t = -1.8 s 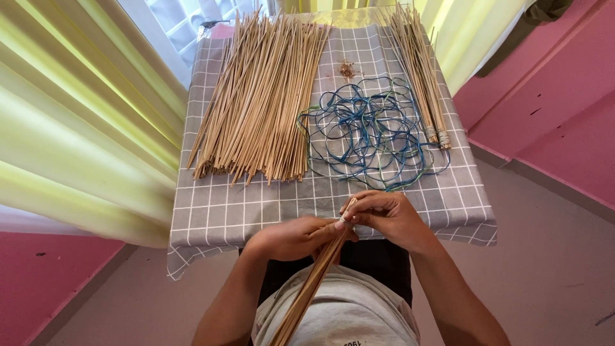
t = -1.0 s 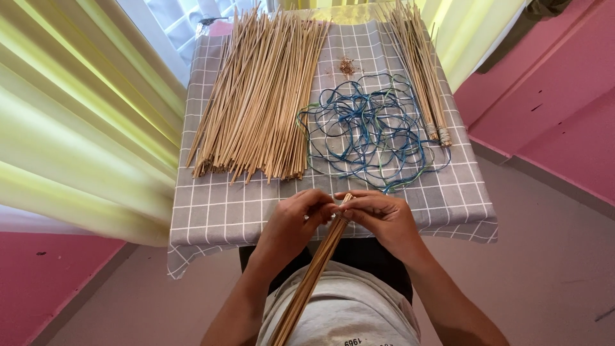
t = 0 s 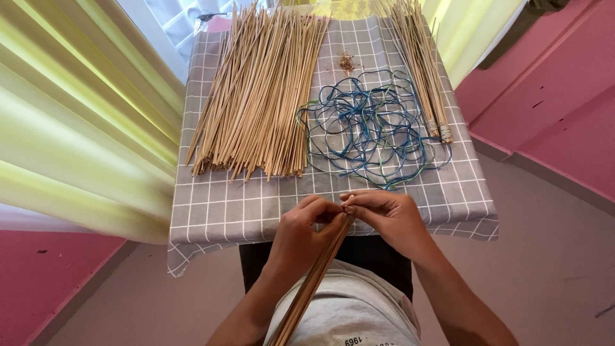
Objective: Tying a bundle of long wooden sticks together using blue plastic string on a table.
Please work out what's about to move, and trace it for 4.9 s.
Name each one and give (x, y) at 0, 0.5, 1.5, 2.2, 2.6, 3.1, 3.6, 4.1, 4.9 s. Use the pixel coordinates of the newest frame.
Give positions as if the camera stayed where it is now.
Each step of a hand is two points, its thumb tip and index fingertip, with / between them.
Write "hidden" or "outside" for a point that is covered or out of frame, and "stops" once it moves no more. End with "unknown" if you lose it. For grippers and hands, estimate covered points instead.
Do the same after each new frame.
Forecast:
right hand: (345, 211)/(344, 206) (353, 208)/(348, 202) (349, 218)/(345, 214) (358, 218)/(353, 212) (359, 219)/(355, 212) (357, 219)/(353, 210) (354, 213)/(352, 206) (357, 212)/(354, 206) (354, 214)/(357, 206)

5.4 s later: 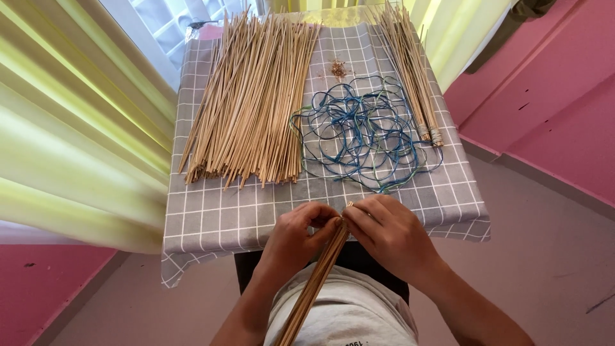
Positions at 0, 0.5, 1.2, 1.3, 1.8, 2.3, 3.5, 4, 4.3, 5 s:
left hand: (337, 224)/(335, 218) (337, 224)/(336, 219) (337, 217)/(340, 217) (341, 218)/(341, 218) (339, 211)/(339, 213) (340, 213)/(340, 220) (350, 221)/(348, 226) (339, 217)/(341, 220) (336, 219)/(338, 222) (335, 221)/(336, 218)
right hand: (344, 219)/(347, 211) (345, 224)/(345, 218) (345, 219)/(345, 213) (350, 220)/(348, 216) (351, 224)/(350, 212) (341, 224)/(344, 211) (355, 223)/(358, 218) (345, 229)/(345, 211) (340, 226)/(345, 216) (350, 230)/(351, 222)

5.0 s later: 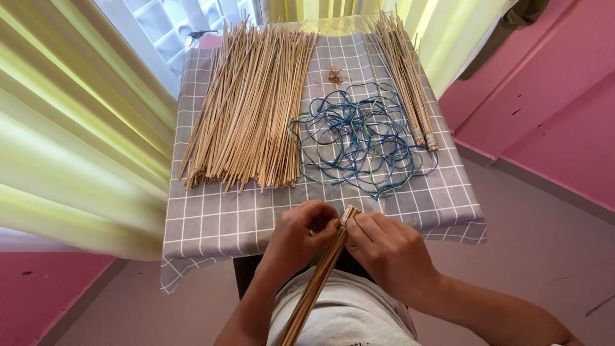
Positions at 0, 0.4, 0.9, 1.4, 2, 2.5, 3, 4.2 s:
left hand: (335, 224)/(336, 221) (330, 227)/(331, 222) (333, 223)/(326, 225) (334, 224)/(337, 218) (332, 231)/(327, 226) (329, 229)/(325, 226) (333, 225)/(326, 221) (333, 211)/(333, 210)

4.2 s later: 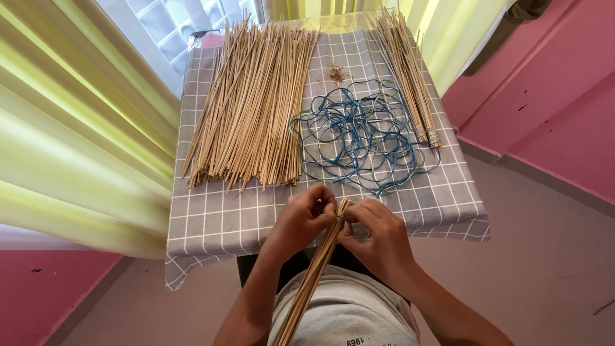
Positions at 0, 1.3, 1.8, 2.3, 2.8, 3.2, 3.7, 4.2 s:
tied bundle of wooden sticks: (314, 274) (286, 292) (264, 165) (407, 42) (420, 47) (404, 59) (402, 57) (403, 62)
left hand: (333, 209)/(333, 208) (369, 230)/(362, 243) (389, 304)/(381, 304) (373, 197)/(393, 184) (339, 222)/(352, 221) (338, 220)/(352, 228) (336, 226)/(344, 226) (287, 162)/(287, 163)
right hand: (347, 223)/(345, 223) (334, 275)/(315, 306) (323, 242)/(305, 236) (397, 73)/(397, 77) (413, 59)/(426, 58) (399, 72)/(416, 66) (394, 77)/(417, 59) (353, 81)/(363, 67)

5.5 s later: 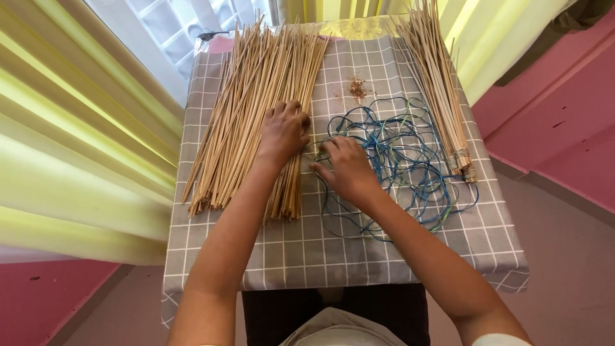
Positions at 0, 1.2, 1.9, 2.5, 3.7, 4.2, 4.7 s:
left hand: (308, 139)/(305, 127) (295, 134)/(296, 123) (271, 123)/(272, 112) (261, 126)/(259, 117) (252, 126)/(250, 123) (252, 128)/(249, 120) (277, 128)/(262, 130)
right hand: (313, 164)/(320, 150) (297, 129)/(304, 124) (296, 131)/(293, 127) (298, 149)/(294, 135) (298, 144)/(297, 139) (298, 139)/(298, 143) (298, 140)/(297, 145)

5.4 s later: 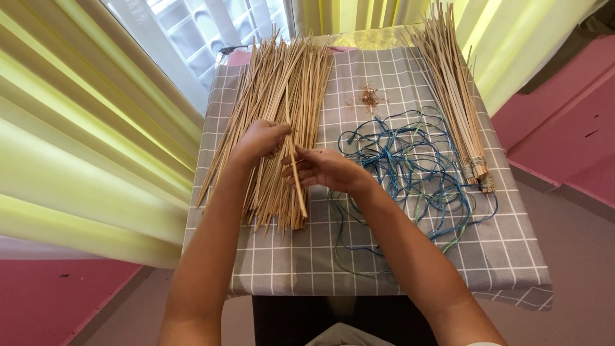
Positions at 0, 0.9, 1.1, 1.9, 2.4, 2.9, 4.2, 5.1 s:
thin wooden stick: (290, 139) (302, 162) (324, 186) (330, 123) (330, 117) (330, 113) (338, 110) (338, 106)
thin wooden stick: hidden hidden hidden hidden (262, 136) (295, 134) (320, 112) (324, 109)
thin wooden stick: hidden hidden hidden hidden hidden hidden (256, 136) (317, 133)
left hand: (291, 125)/(284, 141) (263, 126)/(261, 127) (337, 198)/(356, 197) (269, 172)/(279, 156) (264, 164)/(256, 169) (298, 153)/(296, 154) (255, 155)/(252, 157) (317, 143)/(315, 141)
right hand: (296, 145)/(283, 163) (302, 177)/(300, 201) (325, 186)/(326, 197) (327, 132)/(324, 151) (327, 129)/(318, 146) (326, 127)/(309, 138) (328, 127)/(321, 141) (327, 122)/(307, 127)

